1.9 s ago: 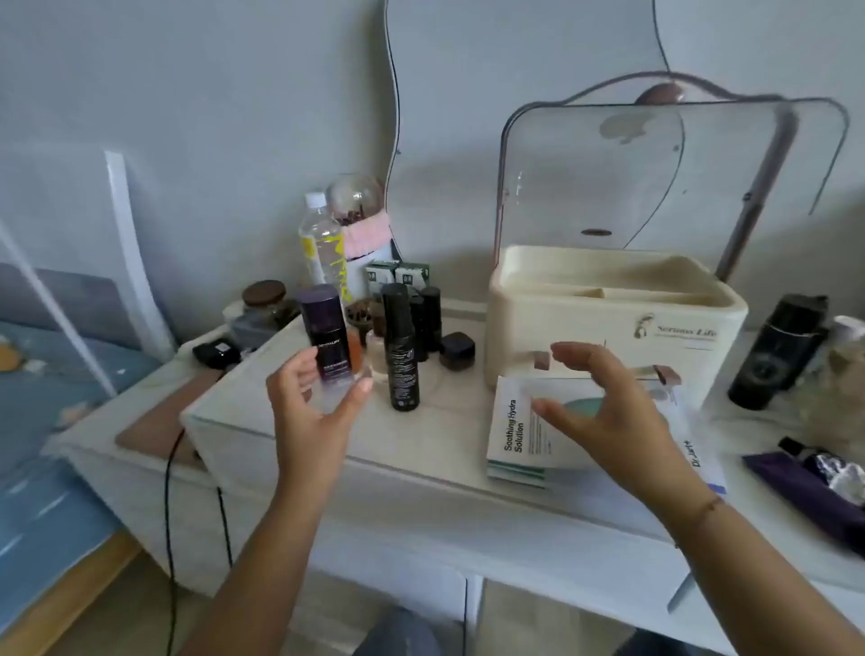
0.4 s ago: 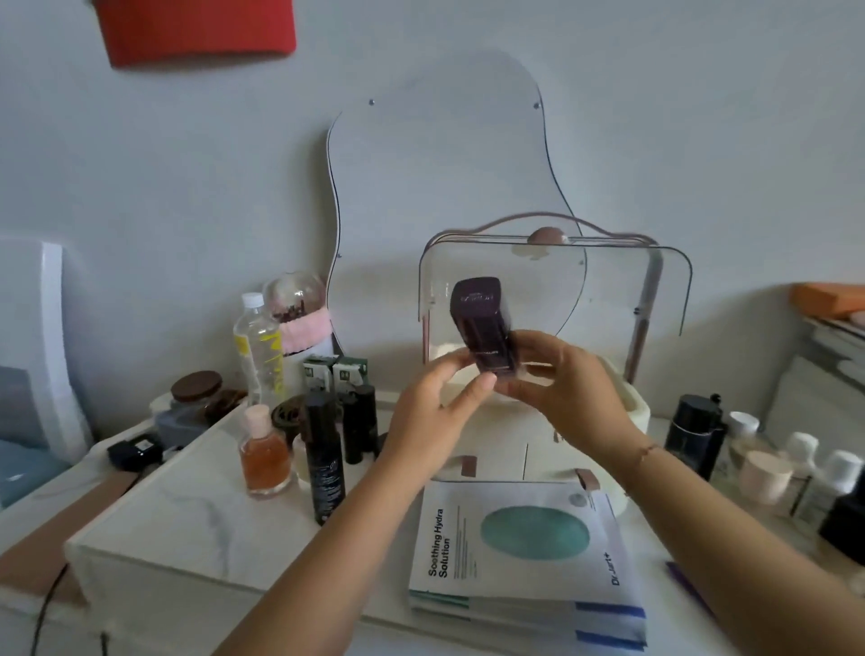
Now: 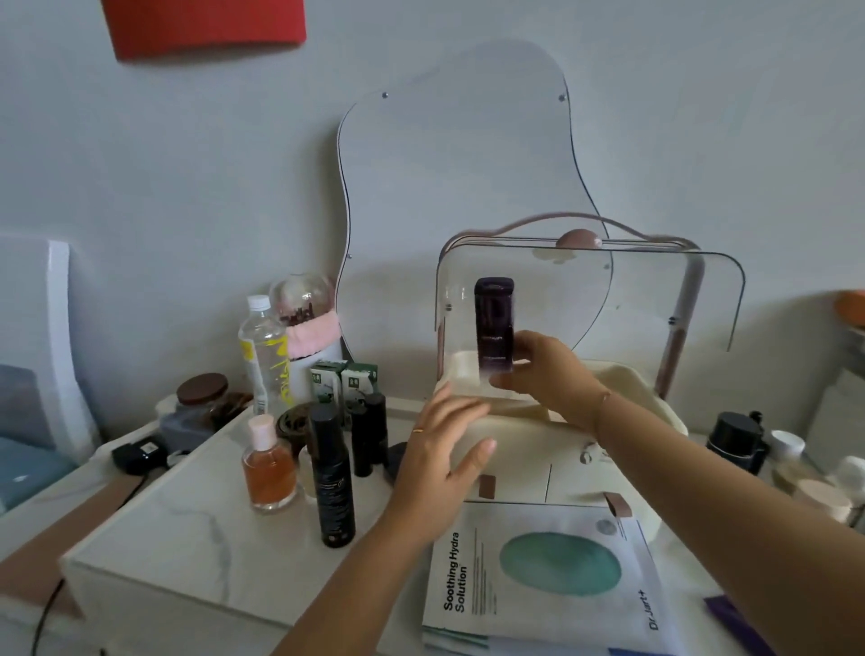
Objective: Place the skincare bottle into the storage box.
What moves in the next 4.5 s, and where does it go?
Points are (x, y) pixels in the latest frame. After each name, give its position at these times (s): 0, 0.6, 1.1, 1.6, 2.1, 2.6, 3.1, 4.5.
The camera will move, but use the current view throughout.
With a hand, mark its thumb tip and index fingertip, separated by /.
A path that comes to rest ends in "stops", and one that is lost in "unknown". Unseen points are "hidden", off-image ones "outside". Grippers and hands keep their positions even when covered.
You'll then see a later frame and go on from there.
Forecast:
purple gradient skincare bottle: (495, 333) (478, 328) stops
slim black spray bottle: (331, 476) (331, 476) (331, 476) (331, 469) (456, 457) (499, 434) (548, 352) (513, 333)
left hand: (491, 431)/(489, 401) (492, 433)/(490, 401) (432, 457)/(420, 427) (349, 483)/(325, 448) (467, 477)/(459, 421) (514, 453)/(504, 406) (561, 360)/(554, 322) (490, 431)/(502, 406)
right hand: (492, 379)/(496, 352) (473, 361)/(487, 349) (493, 360)/(514, 322) (497, 525)/(502, 498) (464, 388)/(460, 330) (505, 404)/(504, 341) (539, 356)/(530, 325) (550, 352)/(566, 321)

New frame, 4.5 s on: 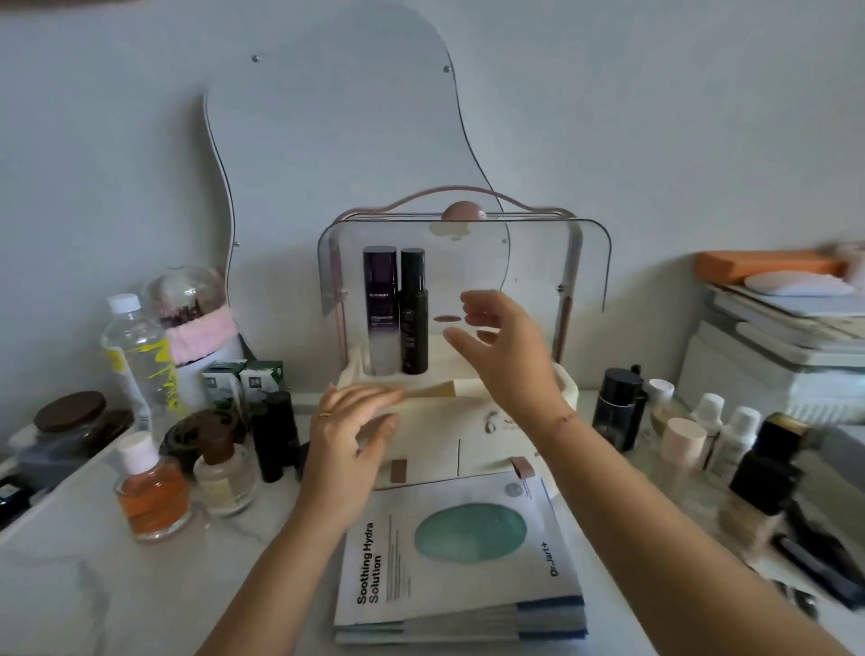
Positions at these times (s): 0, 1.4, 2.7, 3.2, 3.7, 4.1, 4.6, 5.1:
dark navy bottle with black cap: (615, 410) (536, 328) (442, 320) stops
beige bottle with peach cap: (677, 460) (677, 460) (677, 460) (677, 460) (675, 454) (677, 434) (480, 318) (475, 327)
right hand: (447, 328)/(460, 296) (523, 343)/(539, 278) (618, 396)/(642, 363) (728, 471)/(756, 445) (650, 454)/(681, 427) (651, 438)/(675, 418) (462, 315)/(476, 292) (477, 333)/(475, 333)

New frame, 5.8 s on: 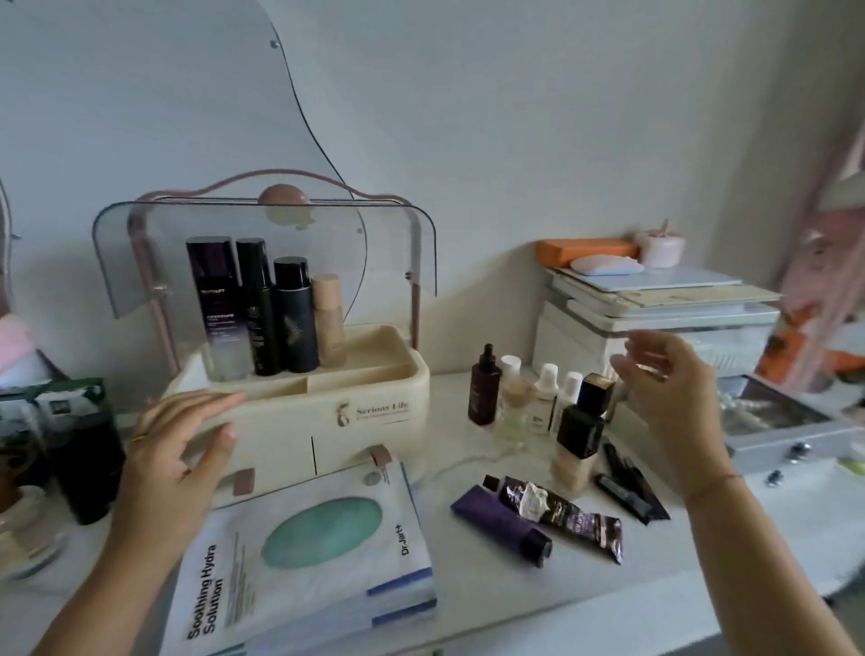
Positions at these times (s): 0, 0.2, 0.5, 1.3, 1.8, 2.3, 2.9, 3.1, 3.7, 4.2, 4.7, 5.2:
beige bottle with peach cap: (328, 321) (328, 321) (328, 321) (328, 321) (328, 321) (328, 321) (328, 302) (331, 307) (309, 324) (336, 319) (356, 319) (350, 316)
foundation bottle with gold-topped black cap: (595, 403) (595, 403) (587, 407) (435, 317) (358, 310) (354, 311) (355, 311) (357, 310) (328, 309) stops
left hand: (233, 419)/(243, 394) (236, 421)/(243, 394) (234, 421)/(242, 395) (230, 425)/(238, 393) (233, 420)/(242, 393) (231, 424)/(242, 394) (347, 305)/(333, 262) (342, 300)/(339, 267) (317, 294)/(314, 269) (345, 287)/(341, 267) (315, 294)/(332, 263) (315, 310)/(329, 268)
right hand: (611, 359)/(623, 336) (588, 403)/(604, 376) (579, 427)/(581, 408) (430, 338)/(430, 298) (362, 309)/(362, 310) (367, 323)/(365, 319) (349, 309)/(352, 298) (353, 311)/(354, 304) (340, 329)/(333, 321) (339, 343)/(337, 330) (352, 319)/(360, 316) (365, 323)/(370, 317)

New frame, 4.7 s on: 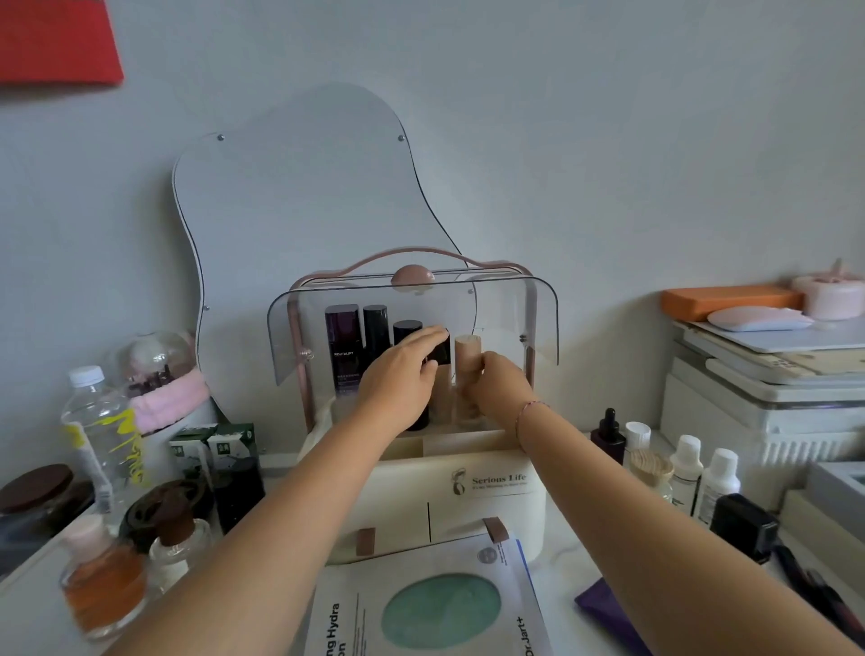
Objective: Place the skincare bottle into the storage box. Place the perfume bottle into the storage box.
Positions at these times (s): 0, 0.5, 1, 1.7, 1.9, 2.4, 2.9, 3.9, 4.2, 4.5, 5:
foundation bottle with square black cap: (741, 533) (741, 533) (713, 501) (666, 448) (490, 366) (476, 388) (491, 386) (486, 375) stops
left hand: (431, 357)/(447, 326) (432, 373)/(446, 332) (421, 471)/(416, 446) (416, 507)/(412, 446) (411, 507)/(416, 447) (463, 406)/(451, 390) (491, 404)/(510, 410) (391, 461)/(387, 438) (379, 479)/(372, 438) (325, 502)/(304, 456) (133, 597)/(114, 568)
right hand: (465, 379)/(471, 375) (477, 384)/(481, 377) (644, 469)/(657, 441) (617, 455)/(663, 429) (469, 374)/(490, 352) (473, 395)/(469, 390) (523, 392)/(510, 381) (503, 407)/(484, 406) (488, 398)/(468, 395) (409, 566)/(389, 551) (388, 617)/(380, 602)

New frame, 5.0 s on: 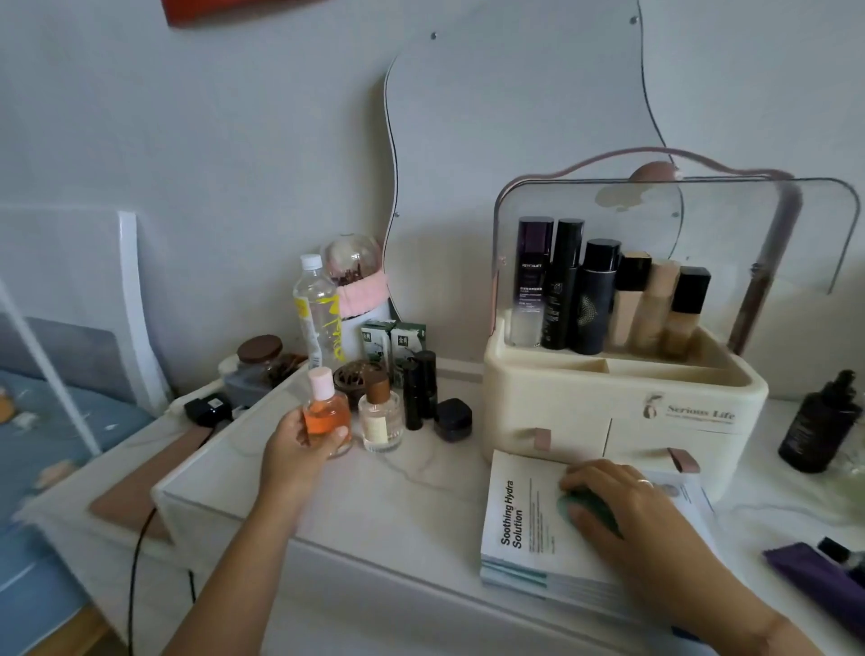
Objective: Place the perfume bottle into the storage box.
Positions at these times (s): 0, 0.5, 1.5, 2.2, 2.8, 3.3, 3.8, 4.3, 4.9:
orange perfume bottle with pink cap: (326, 413) (304, 396) (545, 299) (537, 312) stops
clear perfume bottle with brown cap: (380, 413) (380, 413) (380, 413) (378, 399) (429, 383) (600, 298) (598, 306) (588, 321) (588, 320)
left hand: (343, 436)/(330, 411) (340, 414)/(313, 393) (531, 363)/(483, 330) (405, 389)/(354, 369) (461, 403)/(438, 368) (635, 316)/(603, 281) (546, 364)/(559, 355) (545, 364)/(557, 356) (564, 374)/(566, 360)
right hand: (565, 504)/(556, 491) (563, 489)/(550, 462) (516, 294)/(544, 291) (521, 329)/(542, 323) (538, 369)/(541, 314) (577, 356)/(573, 316) (569, 332)/(601, 296) (564, 341)/(587, 334) outside

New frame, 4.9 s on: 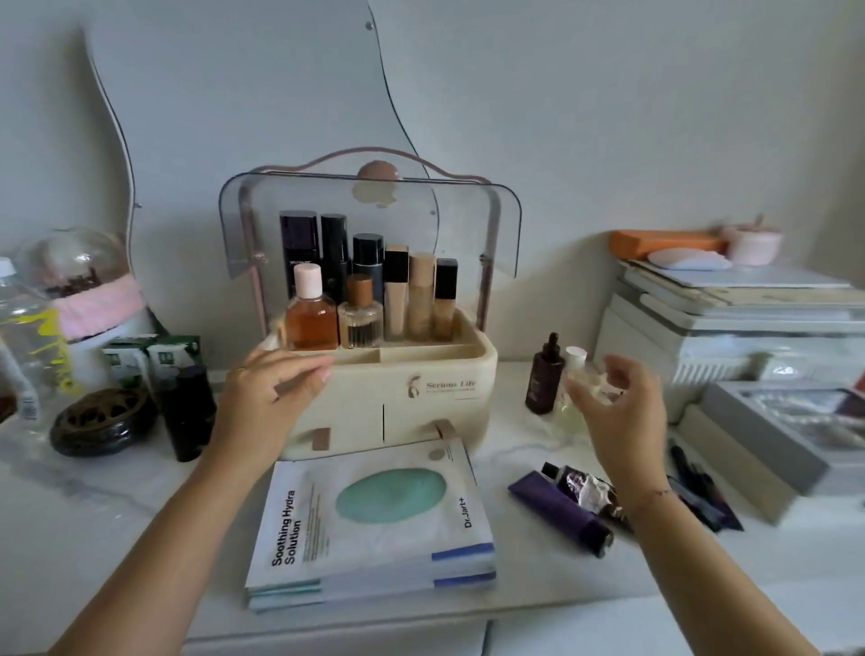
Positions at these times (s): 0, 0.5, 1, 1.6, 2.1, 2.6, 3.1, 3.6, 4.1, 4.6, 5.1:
round perfume bottle with wide wooden cap: (577, 404) (577, 398) (465, 293) (405, 313) stops
small white bottle: (624, 403) (624, 403) (624, 403) (624, 403) (624, 403) (642, 394) (439, 294) (434, 305) stops
small white bottle: (604, 391) (604, 391) (604, 391) (604, 391) (604, 391) (604, 391) (604, 391) (604, 391) (604, 391) (613, 363) (455, 304)
right hand: (566, 378)/(599, 356) (557, 405)/(582, 395) (436, 321)/(457, 274) (384, 328)/(407, 313) (614, 355)/(658, 337) (632, 383)/(646, 388) (428, 292)/(440, 282) (436, 294)/(445, 301) (596, 364)/(636, 348) (599, 356)/(611, 356) (443, 306)/(450, 268)

